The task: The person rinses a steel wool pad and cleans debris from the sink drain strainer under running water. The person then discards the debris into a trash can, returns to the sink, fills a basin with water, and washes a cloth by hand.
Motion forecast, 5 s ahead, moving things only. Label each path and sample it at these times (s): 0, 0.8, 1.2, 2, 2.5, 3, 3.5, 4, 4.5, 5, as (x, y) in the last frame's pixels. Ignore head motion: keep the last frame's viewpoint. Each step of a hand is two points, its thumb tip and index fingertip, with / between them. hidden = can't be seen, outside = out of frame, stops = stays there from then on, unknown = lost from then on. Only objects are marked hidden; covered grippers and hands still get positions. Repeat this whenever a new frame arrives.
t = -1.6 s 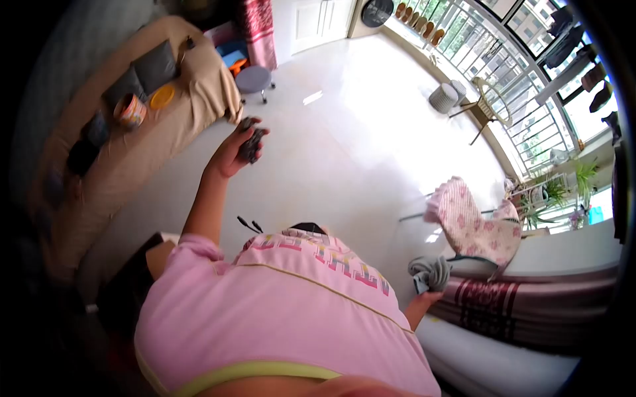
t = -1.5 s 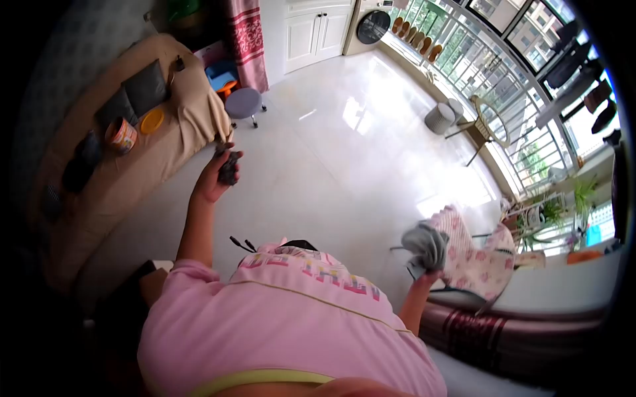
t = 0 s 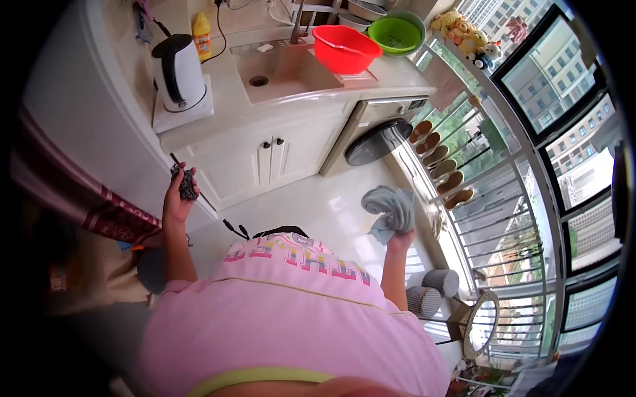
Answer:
steel wool pad: (186, 185) (272, 62) (275, 67) (275, 55) (282, 44) (282, 40) (280, 46) (281, 53) (279, 50) (275, 50)
grey cloth: (390, 210) (374, 42) (339, 52) stops
left hand: (179, 171)/(184, 164) (270, 53)/(269, 53) (274, 59)/(272, 60) (264, 44)/(274, 45) (274, 36)/(282, 36) (273, 34)/(281, 32) (271, 39)/(279, 38) (279, 48)/(279, 49) (275, 41)/(270, 41) (273, 46)/(273, 47)
right hand: (414, 217)/(406, 202) (389, 36)/(380, 31) (375, 42)/(378, 37) (380, 53)/(379, 52) (330, 13)/(330, 10) (307, 25)/(308, 25) (300, 21)/(303, 21) (280, 41)/(274, 45) (279, 39)/(273, 42) (280, 45)/(275, 46)

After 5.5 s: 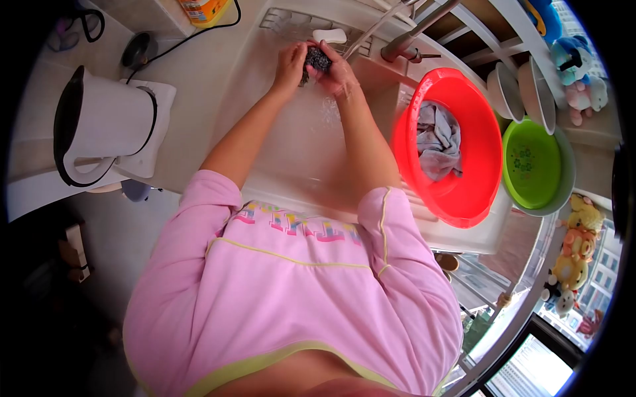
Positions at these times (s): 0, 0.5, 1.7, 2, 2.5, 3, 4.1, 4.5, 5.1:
steel wool pad: (316, 61) (348, 85) (301, 58) (292, 68) (311, 74) (326, 79) (321, 81) (330, 81) (327, 82)
left hand: (307, 45)/(314, 50) (350, 57)/(358, 66) (312, 53)/(303, 49) (346, 77)/(345, 68) (350, 83)/(347, 92) (306, 58)/(318, 58) (322, 77)/(328, 75) (321, 78)/(320, 72) (322, 65)/(329, 71)
right hand: (323, 46)/(313, 41) (352, 84)/(356, 69) (307, 45)/(299, 50) (304, 49)/(290, 58) (295, 62)/(296, 63) (332, 65)/(327, 64) (332, 67)/(330, 66) (341, 69)/(340, 66) (327, 84)/(333, 78)

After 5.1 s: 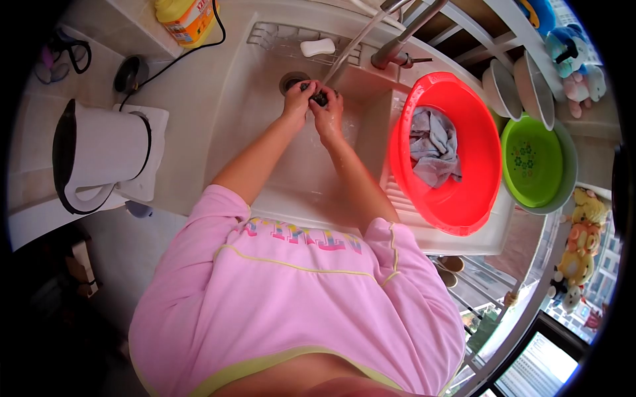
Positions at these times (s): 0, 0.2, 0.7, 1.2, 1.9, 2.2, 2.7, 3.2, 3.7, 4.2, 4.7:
steel wool pad: (317, 95) (322, 93) (313, 97) (304, 96) (316, 106) (313, 96) (324, 100) (316, 95) (329, 92) (303, 94) (293, 130)
left hand: (310, 79)/(319, 84) (309, 75)/(323, 83) (313, 79)/(319, 86) (299, 73)/(302, 79) (317, 93)/(316, 86) (305, 77)/(317, 85) (315, 70)/(330, 83) (303, 75)/(316, 81) (316, 71)/(333, 79) (297, 70)/(312, 79) (278, 94)/(305, 114)
right hand: (317, 97)/(323, 91) (324, 97)/(328, 91) (322, 92)/(320, 91) (306, 81)/(303, 82) (324, 102)/(317, 93) (317, 100)/(316, 91) (344, 89)/(334, 83) (315, 99)/(315, 89) (394, 79)/(398, 73) (411, 53)/(428, 56) (284, 127)/(293, 98)

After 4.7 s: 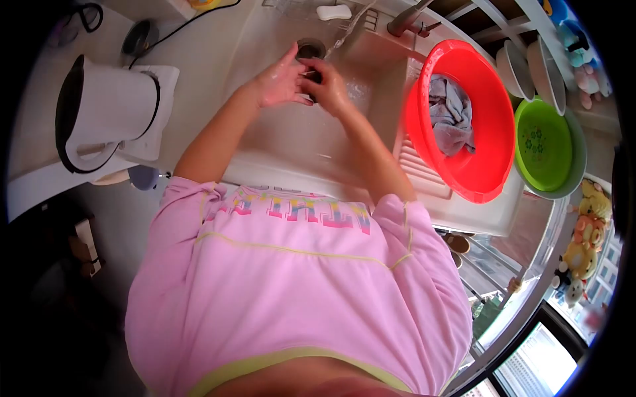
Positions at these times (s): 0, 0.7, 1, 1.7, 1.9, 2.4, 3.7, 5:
steel wool pad: (312, 79) (327, 88) (333, 121) (338, 124) (350, 50) (307, 111) (137, 37) (137, 37)
left hand: (297, 44)/(323, 69) (272, 100)/(272, 100) (274, 106)/(274, 106) (278, 109)/(276, 106) (286, 117)/(283, 113) (307, 118)/(304, 103) (239, 41)/(239, 30) (285, 64)/(289, 60)
right hand: (301, 80)/(310, 53) (327, 99)/(327, 90) (339, 90)/(345, 77) (341, 116)/(340, 110) (340, 60)/(342, 49) (314, 96)/(311, 93) (324, 128)/(319, 130) (336, 101)/(359, 100)

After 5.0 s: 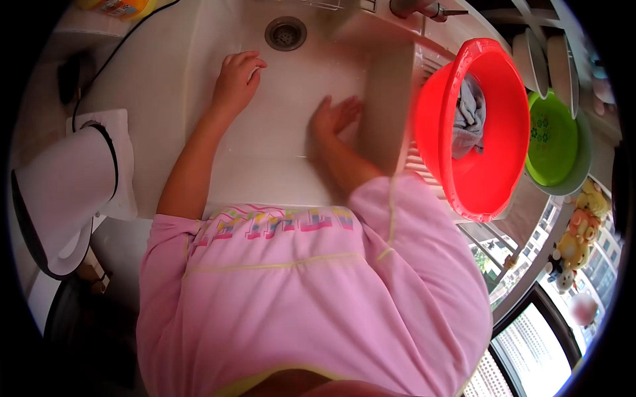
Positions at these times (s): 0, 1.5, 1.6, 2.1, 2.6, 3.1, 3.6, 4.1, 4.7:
left hand: (257, 69)/(263, 63) (261, 65)/(265, 60) (260, 65)/(264, 59) (257, 60)/(260, 55) (256, 63)/(259, 58) (250, 58)/(252, 52) (248, 58)/(251, 52) (249, 58)/(251, 52) (254, 60)/(257, 53)
right hand: (325, 94)/(353, 91) (289, 105)/(302, 82) (301, 102)/(322, 85) (255, 105)/(249, 91) (238, 177)/(223, 169) (263, 77)/(254, 63) (273, 59)/(274, 41) (273, 90)/(265, 72) (299, 98)/(314, 83)

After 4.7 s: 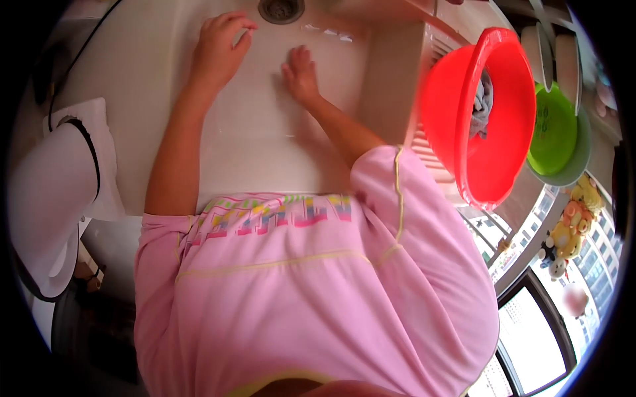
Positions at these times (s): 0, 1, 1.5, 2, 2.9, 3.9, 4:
left hand: (249, 32)/(253, 25) (242, 33)/(243, 30) stops
right hand: (295, 75)/(312, 59) (357, 129)/(354, 116) (354, 133)/(356, 134) (364, 72)/(364, 71) (367, 82)/(365, 79) (297, 53)/(300, 50) (271, 32)/(276, 31)

